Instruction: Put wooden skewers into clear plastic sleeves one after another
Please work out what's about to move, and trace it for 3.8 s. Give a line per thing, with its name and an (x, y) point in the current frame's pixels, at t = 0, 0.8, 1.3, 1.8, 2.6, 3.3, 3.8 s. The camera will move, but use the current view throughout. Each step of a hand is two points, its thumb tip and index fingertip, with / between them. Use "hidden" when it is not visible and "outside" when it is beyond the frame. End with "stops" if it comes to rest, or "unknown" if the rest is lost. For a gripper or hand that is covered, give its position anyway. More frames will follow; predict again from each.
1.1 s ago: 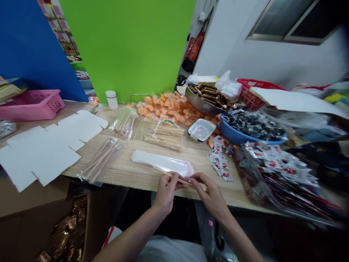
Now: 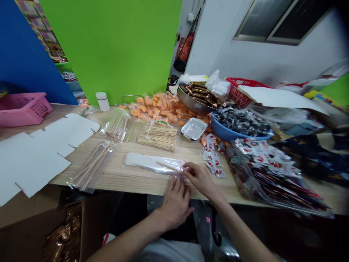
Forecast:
small bunch of wooden skewers: (172, 167) (168, 160) (171, 175) (162, 185) (148, 222) (146, 228) (144, 232)
clear plastic sleeve: (155, 164) (162, 160) (164, 178) (162, 189) (150, 225) (169, 228) (148, 233)
left hand: (196, 210)/(192, 187) (139, 160)/(140, 162) (173, 175)/(170, 183) (176, 177)/(173, 190) (175, 189)/(182, 183) (179, 212)/(187, 215) (170, 193)/(174, 192)
right hand: (185, 171)/(183, 170) (188, 166)/(189, 171) (186, 173)/(183, 175) (177, 171)/(173, 159) (180, 182)/(177, 183) (198, 197)/(194, 199) (200, 232)/(200, 234)

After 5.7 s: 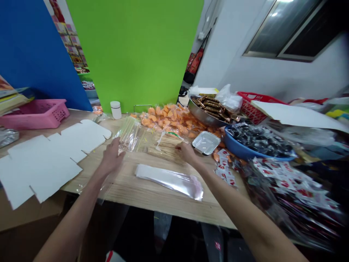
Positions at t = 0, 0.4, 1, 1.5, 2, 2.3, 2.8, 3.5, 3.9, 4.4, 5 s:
small bunch of wooden skewers: hidden (171, 147) (188, 193) (219, 200) (213, 197) (204, 197) (190, 188) (174, 177) (191, 171) (186, 195) (176, 207)
clear plastic sleeve: (169, 180) (169, 180) (169, 180) (169, 180) (171, 179) (170, 180) (171, 180) (168, 178) (181, 169) (178, 199) (173, 211)
left hand: (123, 152)/(122, 140) (154, 175)/(156, 173) (193, 187)/(194, 192) (219, 240)/(210, 208) (216, 239)/(208, 208) (215, 240)/(208, 209) (215, 240)/(208, 210) (151, 173)/(150, 176) (152, 169)/(152, 170) (186, 196)/(183, 207) (190, 205)/(187, 214)
right hand: (178, 151)/(176, 152) (179, 149)/(177, 151) (202, 205)/(202, 207) (237, 206)/(244, 214) (230, 203)/(235, 210) (225, 203)/(230, 211) (213, 196)/(213, 199) (194, 183)/(194, 188) (214, 180)/(216, 186) (214, 181)/(207, 179) (202, 194)/(201, 183)

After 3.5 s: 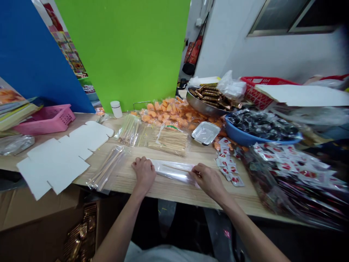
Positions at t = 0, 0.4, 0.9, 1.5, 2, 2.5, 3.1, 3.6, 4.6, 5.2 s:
small bunch of wooden skewers: (172, 167) (188, 160) (181, 182) (172, 192) (157, 226) (161, 236) (160, 246) (154, 240) (164, 241) (165, 246)
clear plastic sleeve: (166, 168) (177, 159) (174, 185) (168, 195) (159, 227) (163, 236) (163, 246) (157, 241) (165, 241) (165, 245)
left hand: (150, 165)/(150, 168) (151, 161)/(151, 162) (181, 182)/(179, 192) (184, 189)/(182, 198) (187, 193)/(193, 189) (191, 207)/(202, 196) (190, 214)/(201, 209) (184, 201)/(188, 192) (174, 194)/(178, 192) (175, 198)/(178, 193)
right hand: (191, 171)/(192, 176) (210, 167)/(212, 172) (206, 167)/(201, 166) (195, 179)/(195, 170) (196, 185)/(196, 185) (200, 193)/(194, 196) (212, 212)/(210, 217) (209, 218)/(203, 215) (183, 195)/(181, 196) (177, 196)/(180, 197)

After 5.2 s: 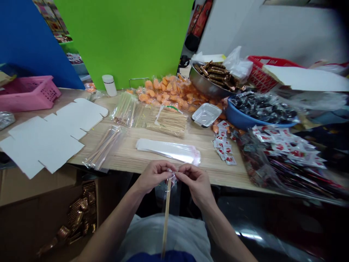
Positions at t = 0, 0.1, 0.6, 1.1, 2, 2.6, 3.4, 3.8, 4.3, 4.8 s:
small bunch of wooden skewers: (166, 215) (167, 208) (156, 191) (151, 190) (99, 146) hidden hidden hidden hidden hidden
clear plastic sleeve: (167, 215) (168, 208) (158, 193) (156, 192) (100, 147) hidden hidden hidden hidden hidden
small bunch of wooden skewers: hidden hidden hidden hidden (162, 122) (188, 146) (214, 160) (209, 156) (199, 153) (172, 149)
left hand: (176, 175)/(178, 171) (177, 177)/(177, 162) (172, 177)/(170, 181) (165, 181)/(166, 187) (130, 142)/(130, 138) (185, 174)/(186, 164) (178, 154)/(182, 147) (202, 185)/(201, 165) (202, 187)/(201, 166) (182, 163)/(180, 159)
right hand: (177, 173)/(179, 174) (177, 173)/(180, 174) (183, 166)/(182, 161) (168, 174)/(174, 178) (172, 126)/(170, 127) (199, 145)/(201, 149) (226, 166)/(229, 175) (226, 160)/(225, 166) (214, 156)/(214, 161) (193, 151)/(190, 155)

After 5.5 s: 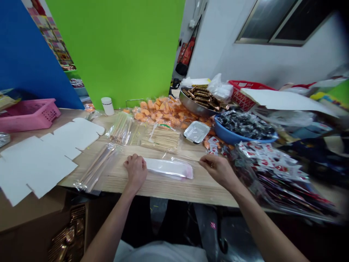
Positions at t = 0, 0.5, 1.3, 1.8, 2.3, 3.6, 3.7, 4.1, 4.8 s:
small bunch of wooden skewers: (179, 157) (164, 178) (163, 193) (167, 195) (156, 208) hidden hidden (86, 245) (131, 224)
clear plastic sleeve: (170, 157) (161, 181) (162, 198) (163, 204) (155, 213) (120, 261) outside (87, 246) (134, 224)
left hand: (143, 161)/(143, 162) (177, 177)/(175, 185) (180, 183)/(177, 186) (179, 177)/(179, 177) (176, 180)/(178, 177) (124, 244)/(130, 248) (116, 245)/(121, 244) (107, 200)/(108, 199) (143, 187)/(143, 189)
right hand: (199, 162)/(200, 166) (184, 172)/(182, 173) (181, 171)/(182, 164) (177, 173)/(178, 168) (177, 175)/(174, 177) (140, 222)/(137, 227) (138, 215)/(136, 220) (154, 216)/(154, 221) (146, 188)/(150, 193)

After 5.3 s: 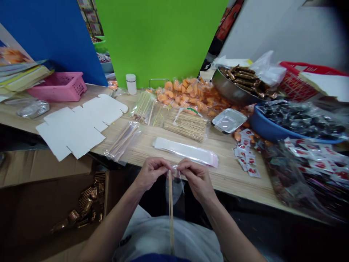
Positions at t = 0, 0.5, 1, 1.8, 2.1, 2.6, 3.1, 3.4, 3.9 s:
small bunch of wooden skewers: (171, 209) (165, 201) (118, 149) (121, 137) hidden hidden hidden hidden hidden
clear plastic sleeve: (174, 209) (167, 201) (120, 150) (123, 139) hidden hidden hidden hidden hidden
small bunch of wooden skewers: hidden hidden hidden hidden (182, 123) (191, 121) (204, 147) (204, 150) (209, 164)
left hand: (172, 168)/(171, 170) (172, 171)/(169, 168) (133, 129)/(133, 125) (176, 145)/(178, 145) (187, 149)/(189, 150) (197, 146)/(198, 150) (202, 134)/(200, 140) (204, 140)/(202, 146) (219, 160)/(218, 166)
right hand: (181, 169)/(179, 171) (175, 170)/(177, 171) (188, 133)/(187, 135) (195, 124)/(192, 126) (188, 127)/(190, 127) (204, 124)/(200, 127) (207, 153)/(207, 160) (216, 153)/(210, 161) (223, 172)/(222, 177)

